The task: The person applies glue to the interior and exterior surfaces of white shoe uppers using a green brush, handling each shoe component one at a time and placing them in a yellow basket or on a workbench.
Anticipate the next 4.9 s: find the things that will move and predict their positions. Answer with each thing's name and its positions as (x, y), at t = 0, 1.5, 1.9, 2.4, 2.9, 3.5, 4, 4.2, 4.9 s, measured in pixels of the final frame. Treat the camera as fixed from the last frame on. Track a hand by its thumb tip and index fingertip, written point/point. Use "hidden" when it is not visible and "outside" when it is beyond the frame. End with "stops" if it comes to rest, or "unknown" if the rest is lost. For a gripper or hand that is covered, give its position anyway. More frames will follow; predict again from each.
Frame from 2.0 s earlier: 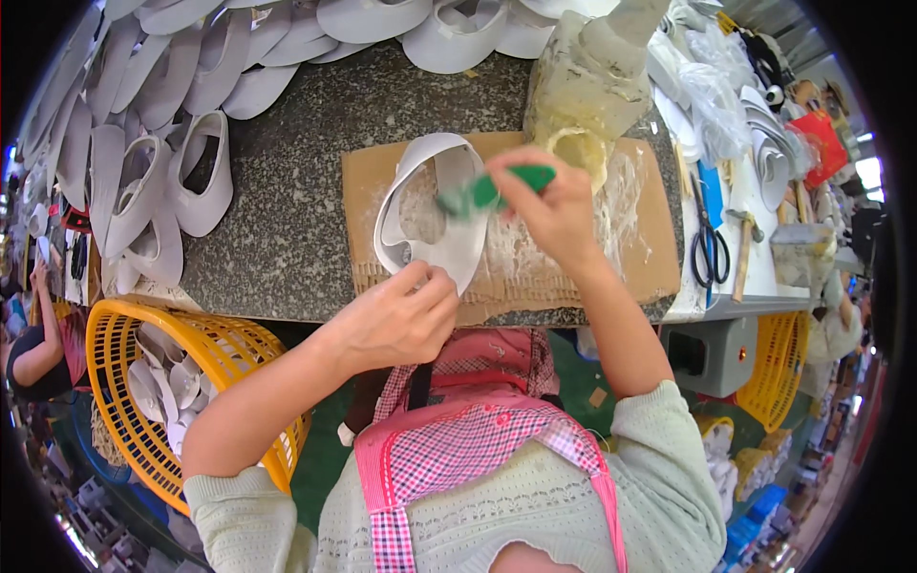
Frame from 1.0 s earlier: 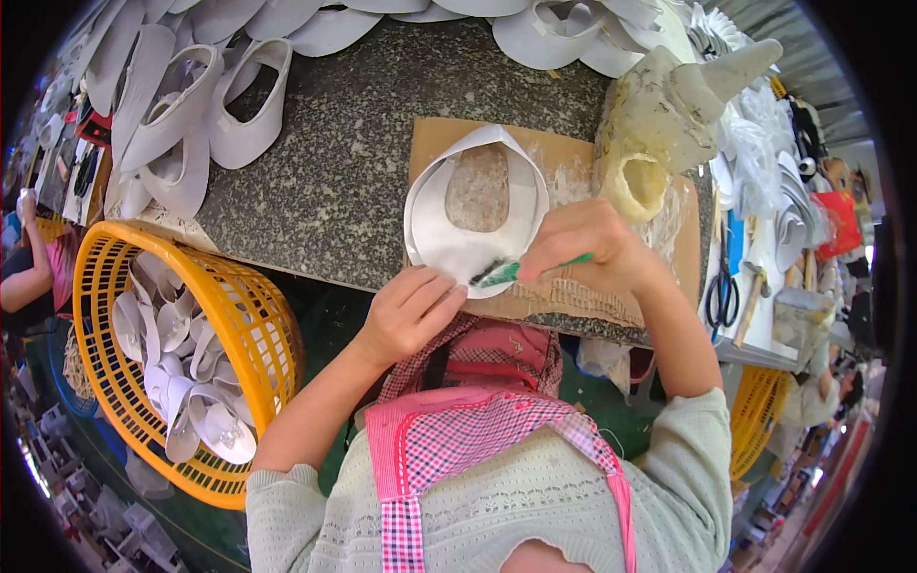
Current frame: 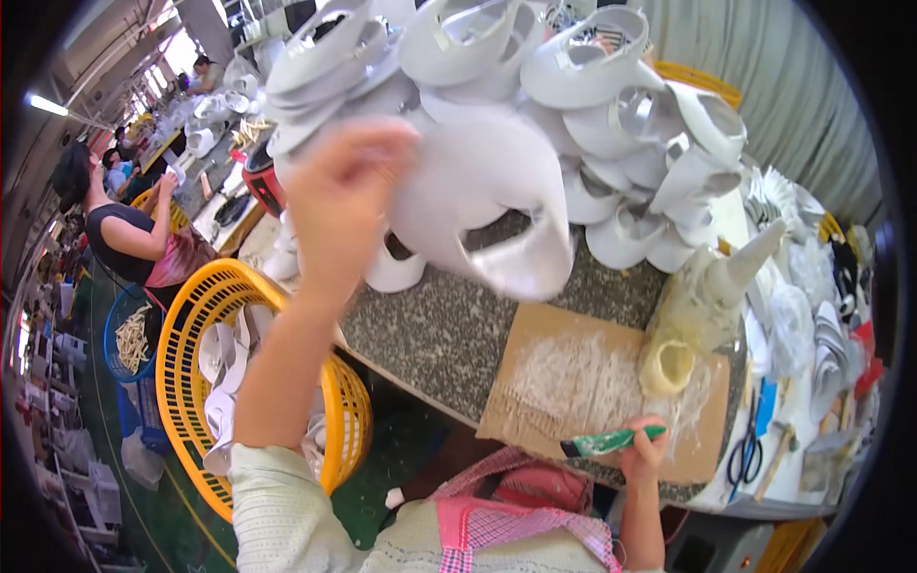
green glue brush: (613, 440) (572, 425) (563, 417) (648, 434) (686, 367) (600, 344) (579, 422) (697, 374) (619, 356)
white shoe upper: hidden (284, 342) (267, 382) (499, 310) (550, 353) (536, 367) (539, 369) (538, 365) (548, 355)
left hand: (395, 155)/(399, 136) (292, 369)/(289, 362) (280, 354)/(278, 360) (449, 275)/(445, 265) (511, 396)/(525, 370) (520, 402)/(515, 388) (511, 399)/(514, 385) (510, 382)/(513, 370) (516, 322)/(550, 344)
right hand: (638, 433)/(634, 427) (598, 416)/(600, 409) (588, 412)/(589, 404) (669, 430)/(674, 422) (694, 366)/(699, 357) (601, 367)/(598, 359) (599, 411)/(595, 403) (698, 380)/(700, 370) (627, 374)/(628, 364)

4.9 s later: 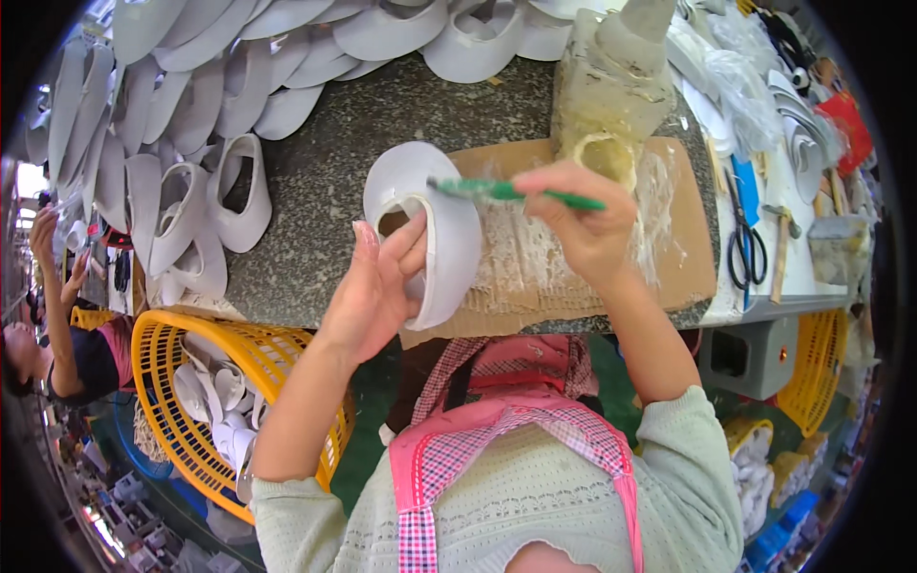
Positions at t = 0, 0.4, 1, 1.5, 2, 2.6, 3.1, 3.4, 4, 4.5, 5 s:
green glue brush: (513, 192) (485, 203) (652, 203) (656, 190) (487, 299) (495, 214) (485, 288) (502, 232) (531, 236) (516, 282) (544, 290)
white shoe upper: (423, 229) (406, 229) (419, 230) (434, 234) (424, 235) (424, 230) (414, 221) (377, 249) (390, 251) (424, 242) (420, 248)
left hand: (346, 216)/(428, 210) (303, 232)/(404, 206) (393, 234)/(401, 215) (398, 308)/(423, 268) (303, 238)/(417, 191) (276, 215)/(406, 168) (303, 203)/(424, 161) (306, 272)/(379, 178) (402, 234)/(407, 188) (382, 190)/(449, 174) (345, 267)/(339, 257)
right hand: (538, 212)/(531, 200) (505, 220)/(498, 202) (688, 197)/(688, 184) (674, 205)/(672, 191) (527, 310)/(519, 314) (518, 247)/(513, 230) (518, 278)/(513, 275) (556, 263)/(552, 247) (560, 255)/(558, 237) (542, 287)/(539, 281) (558, 301)/(559, 285)

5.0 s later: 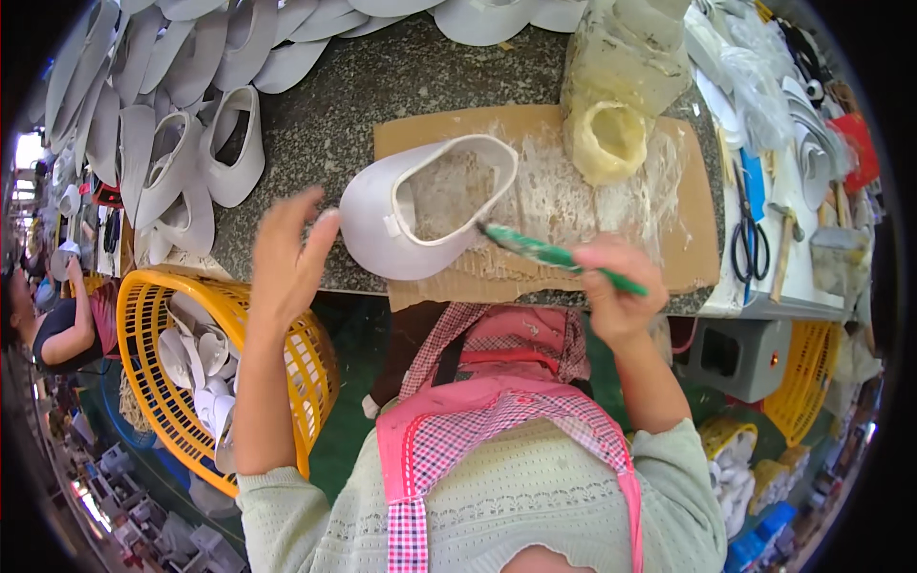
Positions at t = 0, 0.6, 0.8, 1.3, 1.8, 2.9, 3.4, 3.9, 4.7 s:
green glue brush: (559, 256) (464, 266) (502, 263) (463, 256) (628, 222) (636, 256) (656, 172) (697, 168) (530, 239)
white shoe upper: (427, 205) (422, 206) (408, 211) (428, 200) (475, 201) (436, 165) (340, 172) (425, 176) (441, 184)
left hand: (345, 218)/(339, 209) (364, 265)/(356, 248) (361, 266)/(353, 251) (372, 260)/(361, 245) (441, 258)/(436, 221) (400, 196)/(409, 177) (293, 206)/(280, 165) (346, 194)/(356, 154) (374, 180)/(396, 146)
right hand: (572, 269)/(576, 251) (500, 272)/(479, 265) (512, 275)/(499, 264) (497, 261)/(484, 257) (657, 227)/(662, 212) (673, 222)/(664, 208) (678, 175)/(684, 152) (712, 175)/(714, 164) (553, 238)/(550, 225)

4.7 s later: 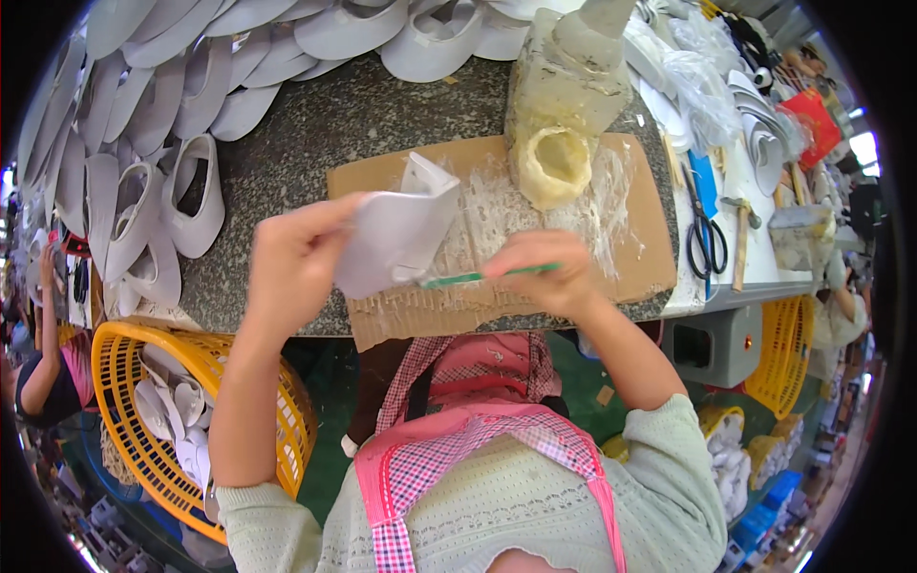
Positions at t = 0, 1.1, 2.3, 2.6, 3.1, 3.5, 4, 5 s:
green glue brush: (487, 275) (447, 235) (368, 278) (370, 291) (477, 299) (513, 311) (519, 303) (590, 244)
white shoe upper: (397, 229) (386, 226) (377, 252) (378, 256) (364, 248) (205, 158) (222, 220) (223, 216)
left hand: (332, 230)/(351, 195) (400, 329)/(404, 305) (364, 341)/(367, 323) (364, 343)/(368, 328) (347, 319)/(352, 312) (152, 167)/(147, 157) (181, 274)/(198, 259) (233, 354)/(215, 347)
right hand: (509, 271)/(504, 260) (449, 216)/(449, 209) (407, 289)/(390, 294) (395, 296)/(380, 296) (490, 300)/(478, 290) (527, 294)/(522, 285) (539, 285)/(530, 273) (610, 222)/(594, 209)

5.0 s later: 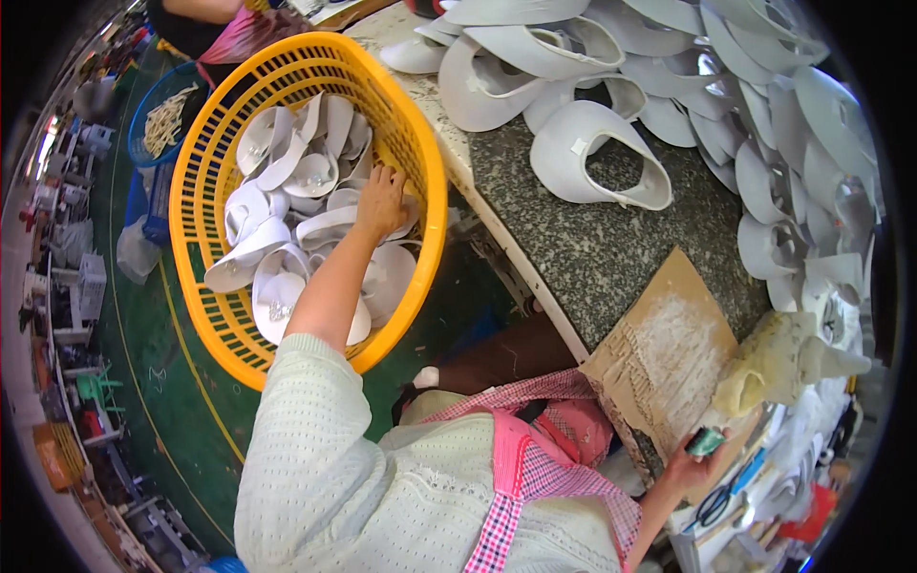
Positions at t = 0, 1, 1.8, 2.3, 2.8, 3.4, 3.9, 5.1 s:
green glue brush: (704, 443) (755, 439) (740, 326) (712, 368) (752, 433) (728, 363) (691, 417) (728, 398)
white shoe upper: (397, 216) (698, 330) (683, 314) (695, 320) (718, 287) (680, 299) (691, 298) (703, 339)
left hand: (410, 201)/(402, 177) (646, 308)/(669, 318) (647, 320)/(660, 319) (661, 339)/(681, 328) (693, 305)/(703, 286) (687, 307)/(670, 304) (699, 262)/(687, 296) (724, 271)/(703, 315)
right hand: (724, 445)/(725, 430) (757, 441)/(762, 439) (731, 340)/(736, 331) (705, 374)/(713, 362) (761, 445)/(769, 440) (720, 379)/(730, 368) (704, 421)/(711, 416) (716, 414)/(725, 411)

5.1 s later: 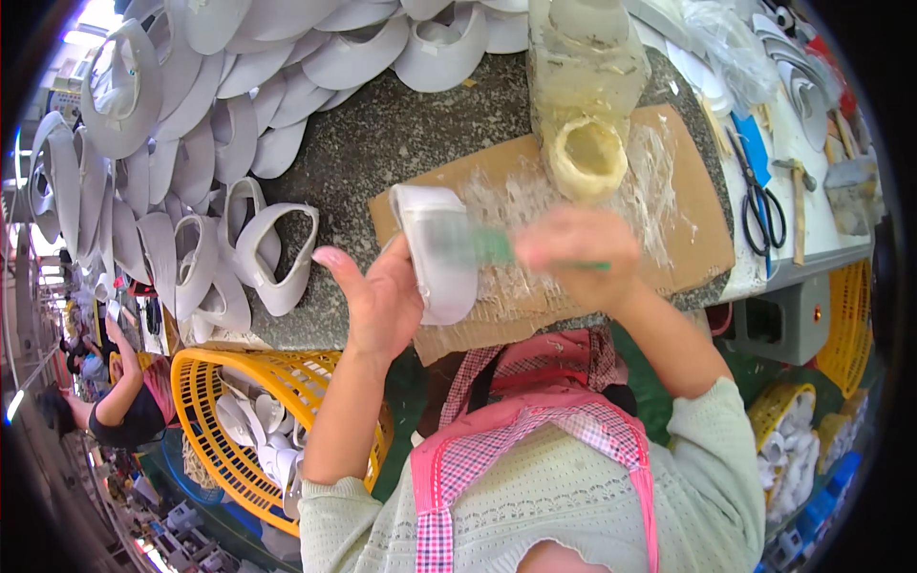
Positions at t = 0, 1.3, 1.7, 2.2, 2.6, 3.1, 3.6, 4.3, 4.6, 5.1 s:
green glue brush: (519, 249) (526, 303) (550, 322) (660, 148) (683, 191) (560, 270) (564, 267) (514, 210) (489, 220) (422, 269)
white shoe upper: (433, 252) (437, 268) (437, 270) (501, 244) (494, 226) (442, 227) (434, 240) (459, 225) (443, 242) (432, 261)
left hand: (307, 261)/(434, 216) (387, 326)/(380, 308) (391, 334)/(392, 306) (455, 294)/(477, 248) (443, 268)/(467, 216) (377, 229)/(383, 214) (373, 262)/(379, 247) (495, 344)/(490, 334) (463, 346)/(458, 338) (430, 346)/(434, 326)
right hand: (537, 273)/(529, 268) (534, 314)/(528, 302) (545, 344)/(528, 340) (661, 157)/(657, 140) (704, 191)/(704, 177) (586, 280)/(581, 268) (599, 254)/(593, 241) (525, 205)/(518, 189) (492, 222)/(489, 214) (443, 256)/(423, 247)

